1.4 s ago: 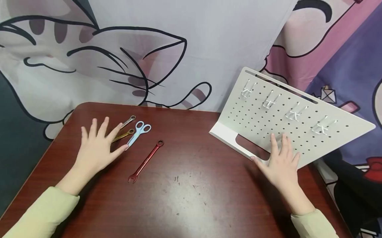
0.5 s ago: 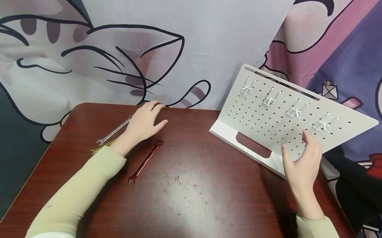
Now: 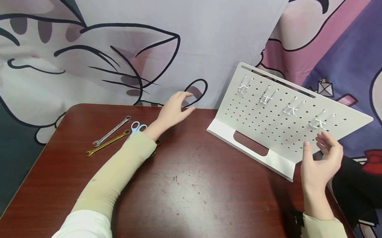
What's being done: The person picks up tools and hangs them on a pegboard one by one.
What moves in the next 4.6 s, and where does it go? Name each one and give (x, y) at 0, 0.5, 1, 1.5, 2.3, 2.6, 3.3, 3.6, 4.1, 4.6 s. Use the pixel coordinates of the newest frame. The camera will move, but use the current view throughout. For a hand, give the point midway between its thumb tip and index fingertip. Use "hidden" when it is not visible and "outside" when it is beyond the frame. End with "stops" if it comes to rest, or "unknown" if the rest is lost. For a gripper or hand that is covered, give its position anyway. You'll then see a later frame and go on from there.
white pegboard stand: (272, 116) (272, 116) (272, 116) (272, 115) (263, 114) (257, 113) (233, 107) (223, 104) (208, 101) (202, 101)
left hand: (193, 101) (212, 100) (221, 102) (224, 102) (214, 104) (207, 104) (185, 103) (175, 103) (161, 103) (154, 104)
right hand: (318, 136) (336, 144) (329, 148) (318, 145) (309, 137) (302, 132) (278, 118) (267, 112) (253, 104) (247, 103)

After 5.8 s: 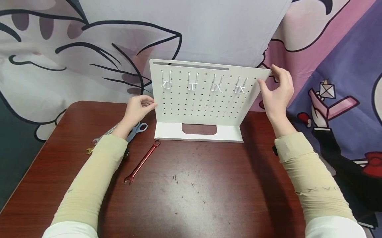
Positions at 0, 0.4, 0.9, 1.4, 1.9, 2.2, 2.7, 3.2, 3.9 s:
left hand: (154, 103) (154, 103) (154, 102) (149, 113) (146, 137) (146, 147) (146, 152) stops
right hand: (267, 71) (255, 68) stops

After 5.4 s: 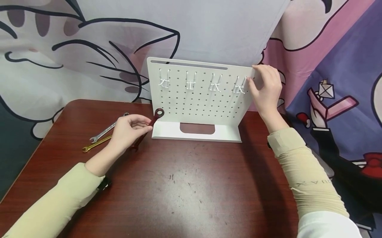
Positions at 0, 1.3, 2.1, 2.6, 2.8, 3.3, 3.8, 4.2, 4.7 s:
red wrench: (148, 128) (158, 105) (162, 102) (163, 99) stops
left hand: (149, 125) (158, 99) (161, 95) (160, 95) (158, 99) (148, 116) (136, 129) (130, 131) (128, 131)

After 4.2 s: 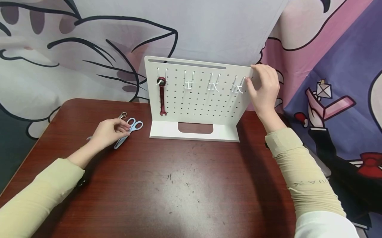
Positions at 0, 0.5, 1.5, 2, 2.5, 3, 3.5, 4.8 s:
light blue scissors: (129, 131) (129, 131) (130, 132) (131, 132) (132, 133) (133, 132) (144, 128) (187, 102)
left hand: (128, 131) (126, 130) (126, 134) (127, 134) (127, 136) (128, 136) (140, 131) (182, 106)

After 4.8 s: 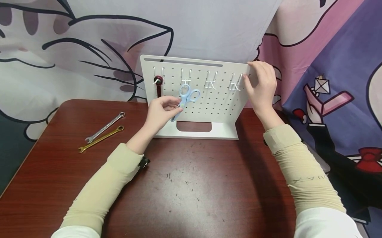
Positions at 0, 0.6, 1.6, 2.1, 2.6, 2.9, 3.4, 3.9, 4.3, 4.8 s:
light blue scissors: (184, 101) (185, 95) stops
left hand: (180, 105) (182, 100) (177, 98) (167, 108) (146, 121) (132, 126) (112, 131) (104, 134) stops

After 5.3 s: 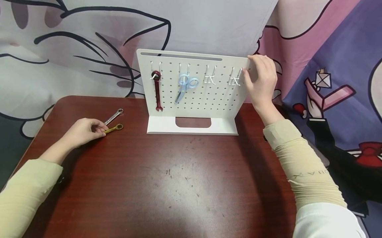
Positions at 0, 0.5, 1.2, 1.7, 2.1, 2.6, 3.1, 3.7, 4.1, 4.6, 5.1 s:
gold wrench: (101, 134) (100, 135) (114, 129) (133, 124) (154, 123) (178, 114) (199, 109) (207, 105) (206, 101) (205, 96) (204, 94)
left hand: (104, 133) (104, 133) (122, 123) (140, 119) (158, 117) (180, 109) (201, 103) (209, 99) (207, 97) (207, 92) (205, 91)

